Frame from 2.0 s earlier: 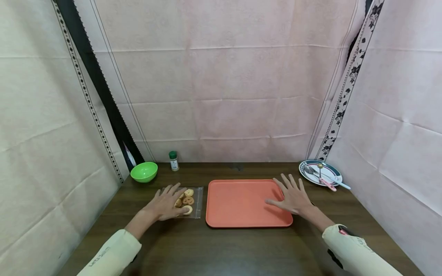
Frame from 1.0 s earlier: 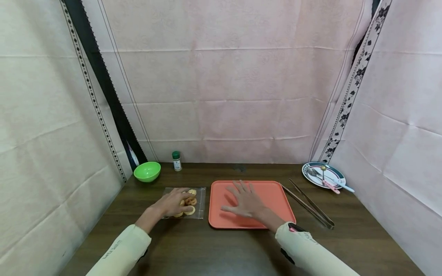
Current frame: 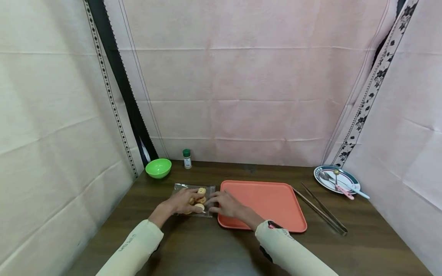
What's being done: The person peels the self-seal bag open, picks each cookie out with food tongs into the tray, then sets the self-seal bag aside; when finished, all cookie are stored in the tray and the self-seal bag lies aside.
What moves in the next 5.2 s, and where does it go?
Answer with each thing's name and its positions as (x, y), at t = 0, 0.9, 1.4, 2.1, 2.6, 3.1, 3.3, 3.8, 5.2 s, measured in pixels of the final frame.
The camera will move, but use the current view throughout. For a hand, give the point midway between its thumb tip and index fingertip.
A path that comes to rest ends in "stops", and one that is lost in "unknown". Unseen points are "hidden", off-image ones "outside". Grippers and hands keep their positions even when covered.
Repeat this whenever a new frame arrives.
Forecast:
right hand: (206, 208) (207, 205) (210, 202) (215, 201) (212, 197) (211, 195) (213, 194) (216, 194) (213, 201)

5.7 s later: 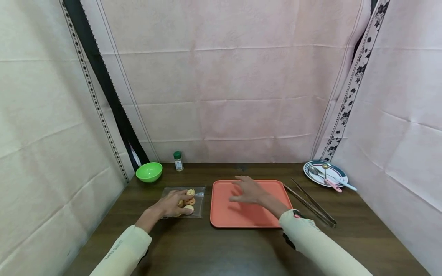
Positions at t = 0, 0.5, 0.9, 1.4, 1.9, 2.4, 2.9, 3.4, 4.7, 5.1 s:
metal food tongs: (312, 203) (312, 203) (312, 203) (310, 202) (310, 202) (310, 202) (307, 196) (293, 190) (239, 194) (234, 197)
right hand: (229, 191) (266, 187) (287, 188) (302, 197) (304, 199) (304, 199) (305, 194) (288, 189) (233, 194) (226, 197)

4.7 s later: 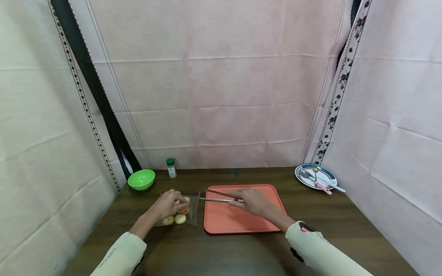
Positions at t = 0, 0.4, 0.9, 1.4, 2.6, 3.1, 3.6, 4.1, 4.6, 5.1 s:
metal food tongs: (233, 198) (228, 201) (229, 206) (221, 206) (220, 207) (232, 203) (223, 207) (224, 206) (239, 200) (264, 193)
brown cookie: (184, 211) (184, 211) (184, 211) (184, 211) (187, 208) (198, 205) (192, 209) (193, 208) (208, 200) (234, 191)
right hand: (226, 198) (220, 202) (221, 206) (212, 208) (213, 208) (224, 204) (216, 207) (215, 208) (231, 200) (256, 194)

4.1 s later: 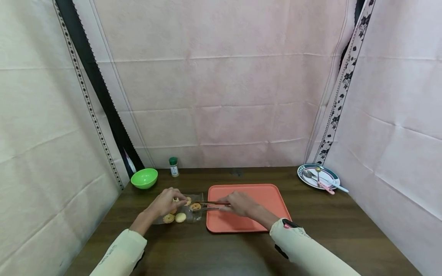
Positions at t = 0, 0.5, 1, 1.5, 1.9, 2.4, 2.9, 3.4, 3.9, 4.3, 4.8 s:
metal food tongs: (226, 205) (241, 199) (266, 193) (278, 193) (280, 193) (280, 193) (263, 195) (247, 198) (230, 203) (219, 201) (215, 202)
brown cookie: (195, 207) (210, 199) (236, 190) (249, 190) stops
right hand: (217, 207) (233, 200) (258, 193) (272, 193) (274, 192) (272, 191) (253, 194) (240, 199) (223, 204) (210, 202) (206, 203)

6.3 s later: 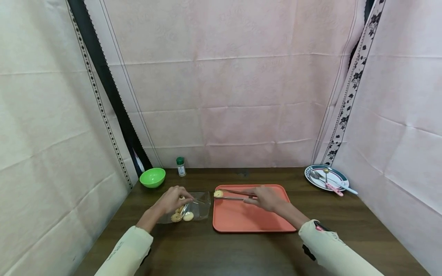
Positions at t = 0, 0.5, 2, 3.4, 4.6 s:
metal food tongs: (249, 197) (270, 194) (274, 195) (232, 204) (223, 208)
pale round cookie: (218, 194) (239, 189) (247, 190) stops
right hand: (241, 197) (261, 192) (263, 193) (222, 205) (216, 210)

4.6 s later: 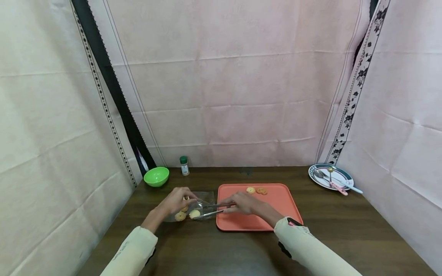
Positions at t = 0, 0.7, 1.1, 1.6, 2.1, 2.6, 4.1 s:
metal food tongs: (227, 207) (245, 200) (262, 197) (278, 195) (275, 193) (270, 190) (248, 199)
pale round cookie: (195, 214) (216, 204) (231, 199) (247, 196) (244, 192) (239, 188) (240, 190)
right hand: (219, 209) (242, 200) (257, 197) (272, 196) (268, 193) (262, 189) (241, 199)

